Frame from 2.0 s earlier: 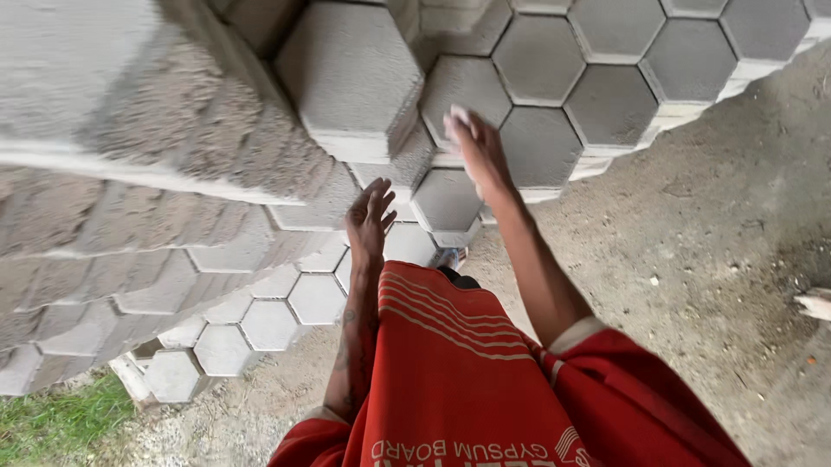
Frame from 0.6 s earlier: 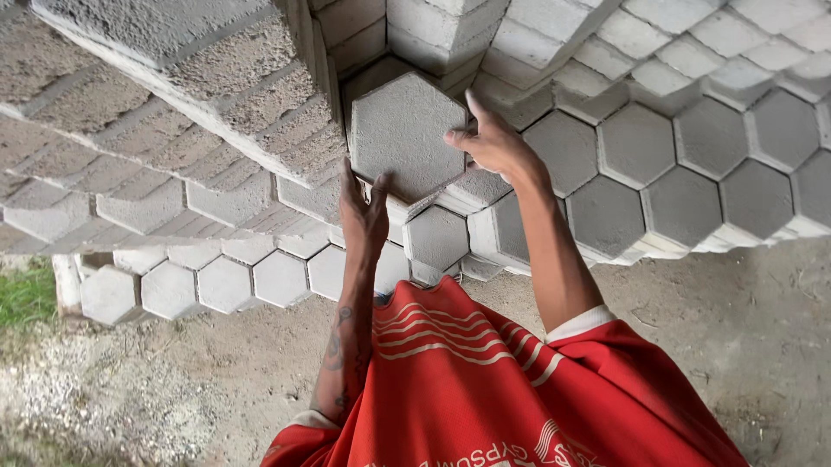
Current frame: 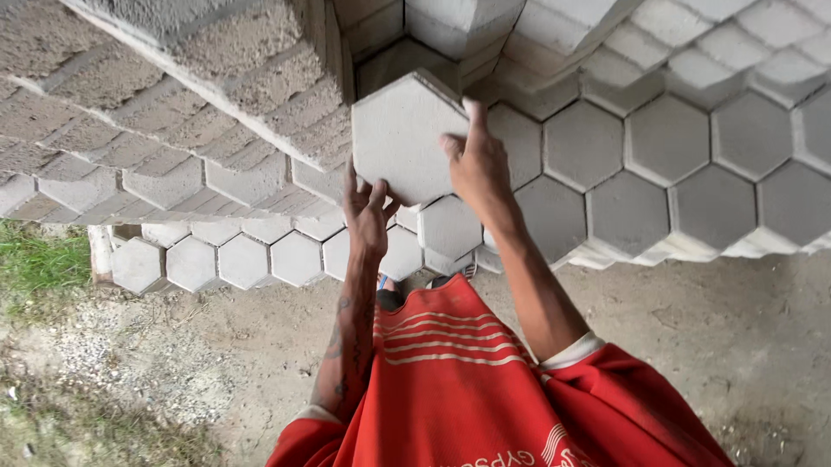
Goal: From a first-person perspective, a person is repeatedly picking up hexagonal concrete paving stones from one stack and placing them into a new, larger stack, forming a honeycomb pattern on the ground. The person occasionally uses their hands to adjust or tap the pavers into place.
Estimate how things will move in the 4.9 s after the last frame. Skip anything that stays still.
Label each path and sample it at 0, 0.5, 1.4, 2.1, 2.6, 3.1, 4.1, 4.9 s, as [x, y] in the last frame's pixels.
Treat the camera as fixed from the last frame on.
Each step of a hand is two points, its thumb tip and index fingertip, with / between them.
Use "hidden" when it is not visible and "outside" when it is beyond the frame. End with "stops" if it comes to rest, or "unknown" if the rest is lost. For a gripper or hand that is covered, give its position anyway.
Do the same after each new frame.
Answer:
gray hexagonal concrete paver: [409, 140] [418, 215] [459, 234] [463, 214] [459, 222] stops
gray hexagonal concrete paver: [403, 60] [403, 60] [403, 60] [403, 60] [403, 60] [403, 60] [414, 134] [425, 130]
left hand: [384, 183]/[356, 154] [383, 234]/[364, 196] [439, 238]/[430, 217] [432, 221]/[434, 225] [426, 217]/[423, 219] [384, 210]/[397, 210] [402, 169]/[374, 144] [396, 140]/[366, 121]
right hand: [445, 138]/[460, 105] [459, 223]/[476, 210] [477, 247]/[488, 248] [482, 230]/[483, 238] [457, 231]/[485, 240] [451, 99]/[472, 93] [459, 136]/[462, 141] [468, 136]/[486, 129]

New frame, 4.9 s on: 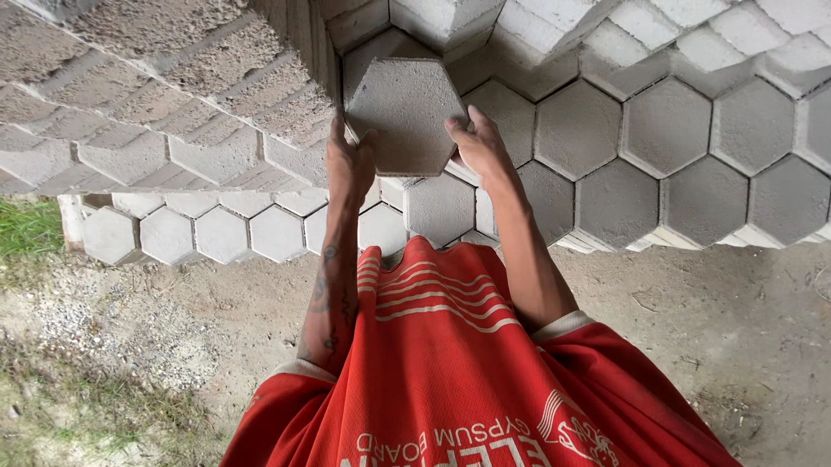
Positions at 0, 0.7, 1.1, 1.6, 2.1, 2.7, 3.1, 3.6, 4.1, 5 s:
gray hexagonal concrete paver: [404, 115] [398, 181] [430, 259] [438, 240] [449, 211] stops
gray hexagonal concrete paver: [379, 48] [379, 48] [379, 48] [379, 48] [379, 48] [379, 48] [379, 48] [381, 136] [391, 137] [435, 241]
left hand: [371, 125]/[338, 100] [369, 196]/[348, 157] [412, 258]/[397, 226] [420, 241]/[406, 211] [414, 202]/[416, 212] [402, 199]/[400, 201] [354, 211]/[366, 208] [336, 181]/[330, 161] [366, 168]/[346, 146] [417, 233]/[396, 210]
right hand: [454, 120]/[474, 111] [429, 186]/[467, 179] [453, 264]/[472, 264] [459, 248]/[473, 248] [469, 225]/[472, 236] [455, 237]/[467, 243] [449, 127]/[479, 116] [390, 182]/[396, 188] [427, 124]/[455, 105] [459, 253]/[478, 250]

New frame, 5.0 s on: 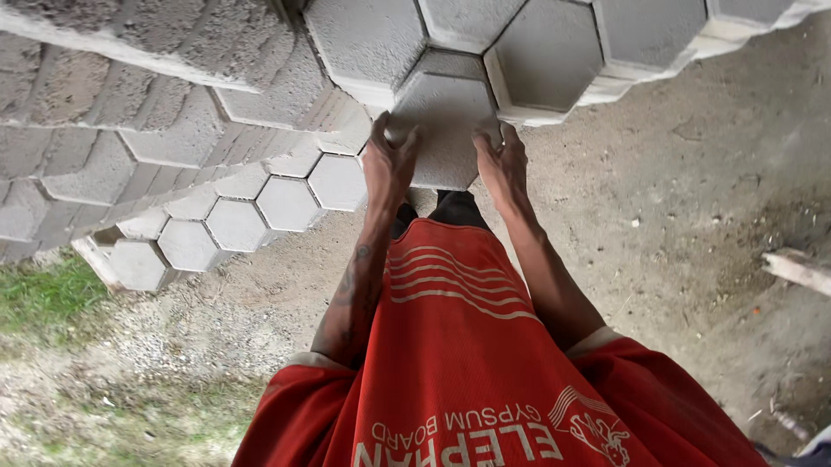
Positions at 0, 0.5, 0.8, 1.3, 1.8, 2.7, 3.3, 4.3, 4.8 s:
gray hexagonal concrete paver: [444, 130] [455, 138] [455, 100] [455, 92] [440, 112] stops
left hand: [420, 126]/[386, 113] [420, 152]/[415, 150] [417, 123]/[421, 124] [410, 112]/[410, 97] [402, 171]/[395, 162] outside outside outside outside
right hand: [476, 134]/[496, 125] [492, 151]/[492, 160] [492, 121]/[487, 131] [495, 105]/[485, 124] [477, 154]/[487, 153] outside outside outside outside

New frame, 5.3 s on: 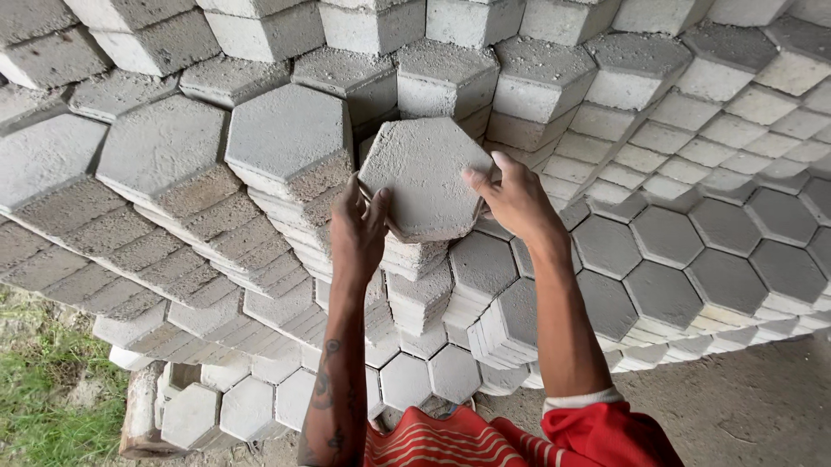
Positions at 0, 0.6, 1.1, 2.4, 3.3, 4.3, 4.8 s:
gray hexagonal concrete paver: [423, 178] [451, 271] [428, 430] [449, 349] stops
gray hexagonal concrete paver: hidden [413, 173] [413, 173] [413, 173] [413, 173] [394, 192] [413, 191]
left hand: [391, 190]/[361, 175] [396, 297]/[374, 253] [414, 406]/[404, 389] [430, 347]/[433, 347] [411, 357]/[410, 356] [376, 241]/[357, 211] [383, 216]/[370, 207]
right hand: [472, 170]/[499, 159] [467, 296]/[507, 275] [448, 412]/[469, 422] [467, 354]/[471, 357] [469, 377]/[467, 376] [429, 223]/[435, 253] [459, 166]/[453, 169]

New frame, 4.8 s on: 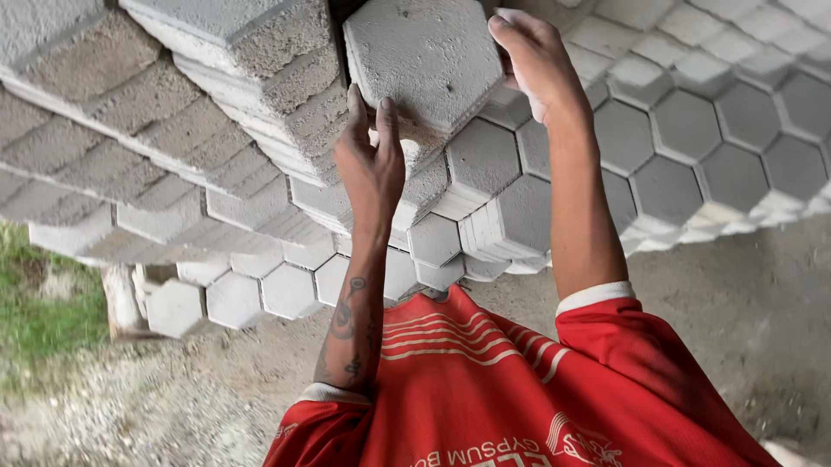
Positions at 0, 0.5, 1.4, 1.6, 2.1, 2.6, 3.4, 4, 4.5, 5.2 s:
gray hexagonal concrete paver: [423, 61] [414, 72] [445, 297] [431, 307] [427, 263] [435, 249] [438, 237] stops
gray hexagonal concrete paver: hidden hidden hidden hidden hidden hidden hidden [407, 61] [407, 61] [428, 95]
left hand: [383, 101]/[360, 84] [391, 112]/[357, 96] [424, 268]/[419, 261] [421, 276]/[414, 271] [425, 235]/[419, 234] [426, 245]/[426, 245] [425, 269]/[423, 266] [393, 212]/[396, 204] [366, 157]/[368, 133] [398, 125]/[362, 115]
right hand: [495, 20]/[482, 26] [474, 15]/[470, 33] [494, 294]/[493, 299] [474, 294]/[471, 300] [467, 250]/[468, 255] [463, 243]/[461, 251] [469, 272]/[471, 278] [454, 252]/[452, 250] [464, 77]/[481, 66] [499, 67]/[511, 50]

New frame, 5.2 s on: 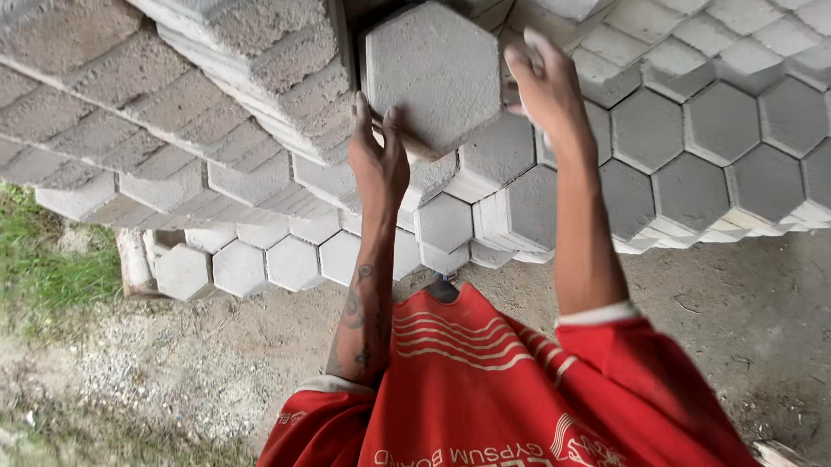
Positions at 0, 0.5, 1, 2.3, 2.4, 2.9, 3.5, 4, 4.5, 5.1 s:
gray hexagonal concrete paver: [432, 75] [436, 114] [451, 234] [452, 230] [451, 230] [456, 219] [448, 225] stops
gray hexagonal concrete paver: hidden hidden hidden hidden hidden hidden hidden [408, 95] [407, 121] [419, 115]
left hand: [394, 111]/[358, 95] [379, 129]/[361, 102] [400, 239]/[393, 202] [430, 229]/[425, 228] [427, 229]/[423, 229] [431, 218]/[432, 229] [423, 257]/[418, 256] [380, 225]/[389, 216] [360, 175]/[354, 148] [388, 134]/[357, 128]
right hand: [512, 49]/[528, 29] [494, 100]/[506, 81] [507, 269]/[518, 234] [469, 245]/[470, 248] [468, 247]/[468, 248] [473, 243]/[470, 242] [467, 266]/[470, 266] [476, 143]/[484, 130] [421, 190]/[419, 186] [459, 97]/[474, 72]

